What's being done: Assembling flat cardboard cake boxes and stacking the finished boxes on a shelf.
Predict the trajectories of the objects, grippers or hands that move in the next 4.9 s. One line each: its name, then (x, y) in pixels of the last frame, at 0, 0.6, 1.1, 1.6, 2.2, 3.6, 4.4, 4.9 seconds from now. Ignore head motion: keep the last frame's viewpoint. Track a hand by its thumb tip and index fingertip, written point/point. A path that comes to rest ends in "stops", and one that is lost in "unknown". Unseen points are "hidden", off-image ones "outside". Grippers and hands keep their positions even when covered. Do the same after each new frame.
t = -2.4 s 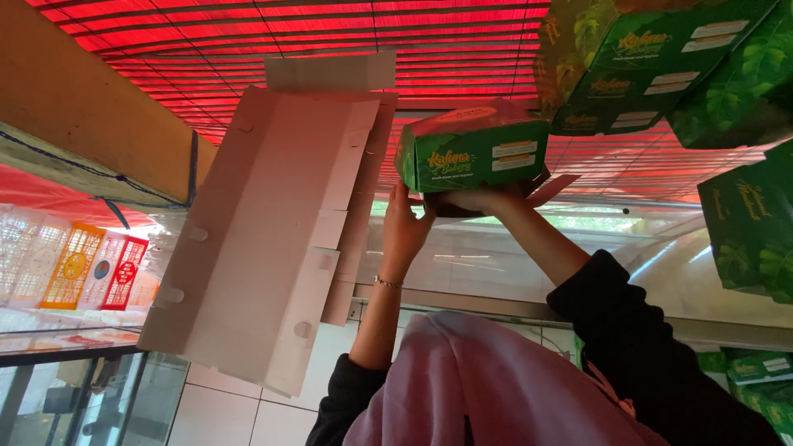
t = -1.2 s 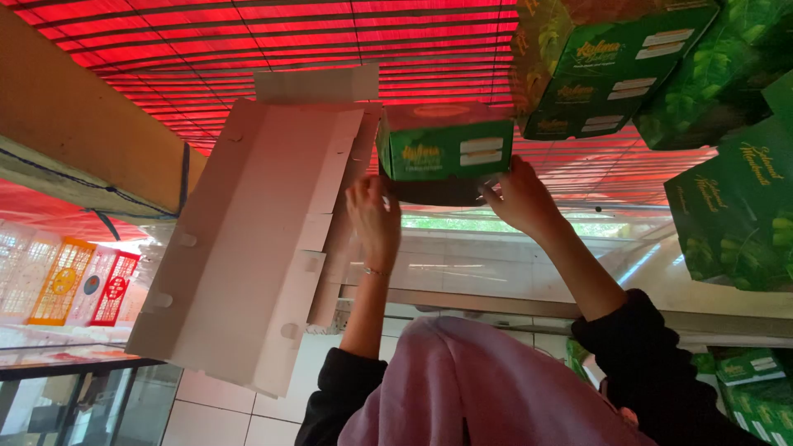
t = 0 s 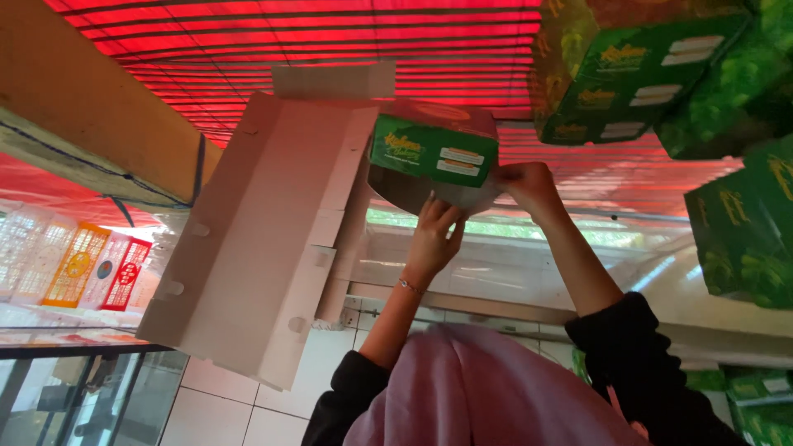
green Kaluna Bakery cake box: (434, 155) (432, 153) (435, 143) (419, 146) (422, 155) (408, 162) (411, 167) (420, 179)
left hand: (461, 218)/(461, 216) (455, 208)/(452, 207) (444, 206)/(439, 212) (441, 200)/(432, 186) (450, 206)/(446, 191) (446, 211)/(433, 196) (445, 216)/(441, 203) (445, 241)/(457, 214)
right hand: (495, 181)/(494, 175) (500, 183)/(494, 172) (496, 183)/(489, 171) (462, 193)/(457, 187) (467, 191)/(463, 184) (466, 190)/(466, 177) (455, 206)/(450, 192) (463, 202)/(473, 156)

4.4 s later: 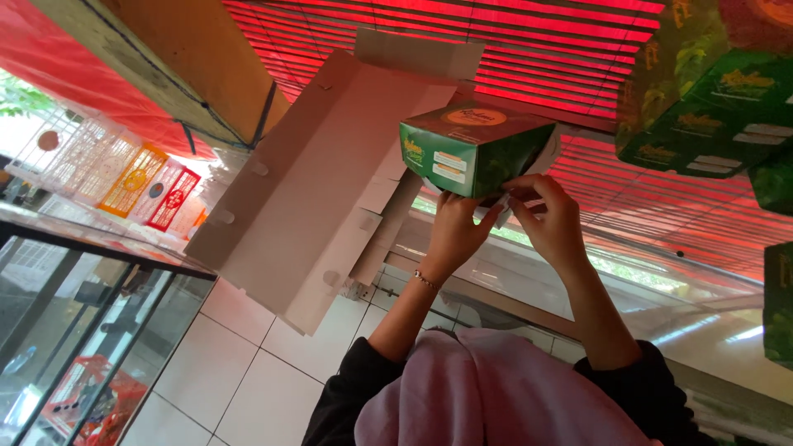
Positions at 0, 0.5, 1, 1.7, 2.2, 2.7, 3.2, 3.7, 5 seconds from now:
green Kaluna Bakery cake box: (477, 151) (484, 165) (525, 161) (521, 183) (526, 203) (520, 232) (507, 239) (502, 253) (507, 249)
left hand: (500, 208)/(498, 195) (493, 234)/(513, 209) (440, 201)/(438, 183) (432, 197)/(433, 176) (432, 208)/(437, 175) (448, 213)/(442, 177) (429, 226)/(442, 191) (468, 241)/(435, 206) (445, 269)/(436, 239)
right hand: (511, 201)/(511, 186) (521, 199)/(547, 153) (590, 159)/(596, 145) (562, 191)/(579, 169) (577, 189)/(575, 191) (579, 228)/(584, 198) (558, 229)/(562, 194) (587, 244)/(595, 214) (555, 299)/(573, 266)

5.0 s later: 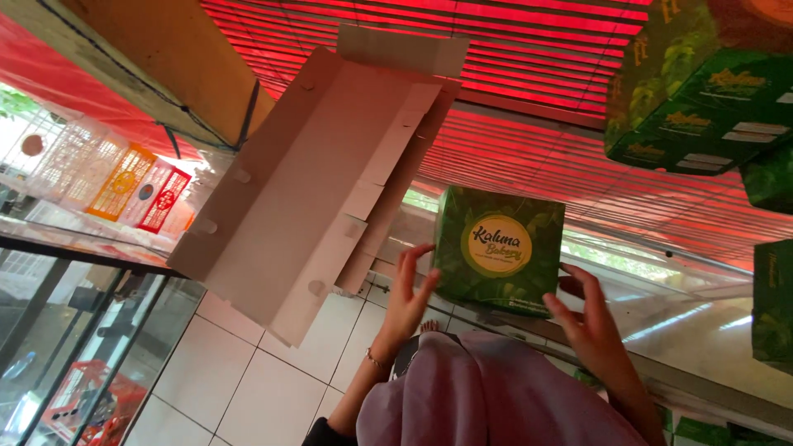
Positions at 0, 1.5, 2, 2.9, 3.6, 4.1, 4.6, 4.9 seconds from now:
green Kaluna Bakery cake box: (498, 250) outside outside hidden hidden hidden hidden hidden
flat cardboard box blank: (307, 190) (307, 190) (307, 190) (307, 190) (307, 190) (296, 186) (309, 178) (310, 171)
left hand: (436, 273)/(426, 243) (698, 52)/outside (695, 76)/outside (385, 238)/(383, 214) (335, 285)/(338, 264) (318, 294)/(318, 275) (301, 302)/(289, 284) (293, 305)/(287, 282)
right hand: (547, 299)/(564, 264) outside outside (435, 201)/(424, 188) (368, 236)/(362, 226) (357, 217)/(354, 214) (362, 188)/(362, 194) (367, 183)/(365, 187)

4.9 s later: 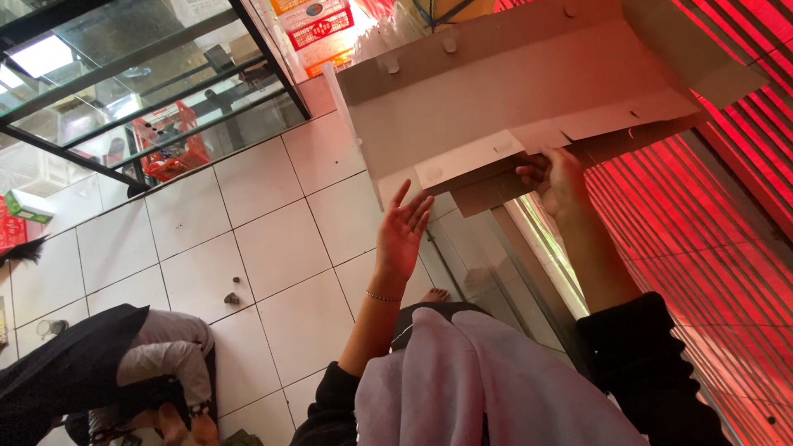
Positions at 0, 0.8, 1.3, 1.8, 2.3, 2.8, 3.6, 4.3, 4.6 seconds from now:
flat cardboard box blank: (511, 93) (592, 150) (651, 223) (678, 259) (713, 279) (734, 283) (740, 288) (718, 274) (722, 268)
left hand: (401, 207)/(408, 181) (375, 201)/(388, 189) (464, 223)/(460, 210) (528, 251)/(527, 247) (533, 252)/(536, 248) (548, 290)/(555, 265) (565, 293)/(571, 266) (556, 293)/(562, 263) (557, 289)/(559, 260)
right hand: (545, 147)/(539, 149) (672, 191)/(665, 201) (752, 286)/(753, 274) (540, 332)/(569, 296) (526, 329)/(556, 308) (562, 315)/(594, 300) (580, 319)/(601, 294) (568, 311)/(589, 285) (566, 306)/(583, 279)

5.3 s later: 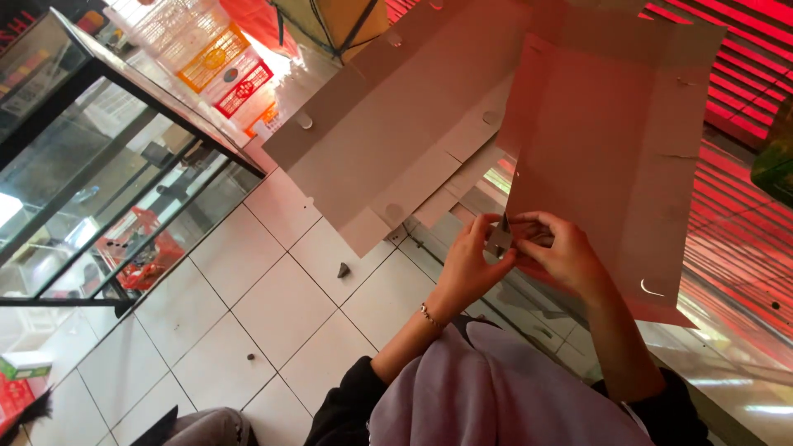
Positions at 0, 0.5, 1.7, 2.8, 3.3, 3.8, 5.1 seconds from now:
flat cardboard box blank: (603, 167) (590, 158) (618, 182) (622, 170) (626, 168) (627, 170) (624, 175)
left hand: (514, 252)/(501, 219) (507, 245)/(505, 222) (496, 214)/(499, 192) (576, 289)/(576, 285) (583, 275)/(568, 262) (572, 278)/(558, 281) (567, 288)/(595, 260)
right hand: (518, 240)/(515, 219) (511, 237)/(516, 224) (591, 303)/(585, 321) (607, 296)/(598, 306) (614, 295)/(598, 300) (604, 292)/(601, 285) (586, 275)/(575, 277)

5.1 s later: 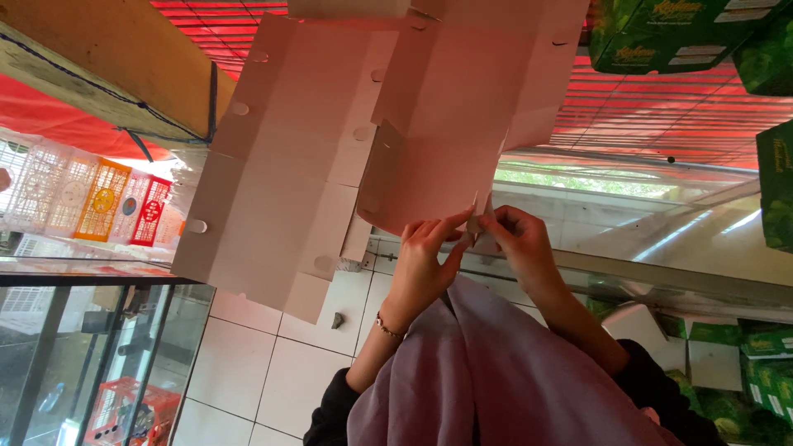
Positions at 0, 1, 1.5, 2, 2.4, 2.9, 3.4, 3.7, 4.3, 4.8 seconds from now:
flat cardboard box blank: (458, 124) (474, 114) (487, 113) (492, 112) (497, 115) (495, 120) (498, 121) (497, 117) (478, 120) (478, 115)
left hand: (465, 243)/(470, 209) (487, 241)/(486, 217) (503, 236)/(506, 212) (509, 241)/(513, 219) (510, 234)/(521, 219) (528, 227)/(526, 220) (480, 175)/(476, 157) (424, 170)/(414, 154) (428, 171)/(426, 162) (426, 177)/(425, 168)
right hand: (486, 220)/(480, 226) (497, 223)/(508, 236) (533, 224)/(528, 222) (534, 227)/(535, 230) (526, 222)/(543, 228) (538, 231)/(553, 232) (545, 230)/(564, 231) (546, 227)/(568, 230) (487, 159)/(506, 131) (393, 129)/(406, 122)

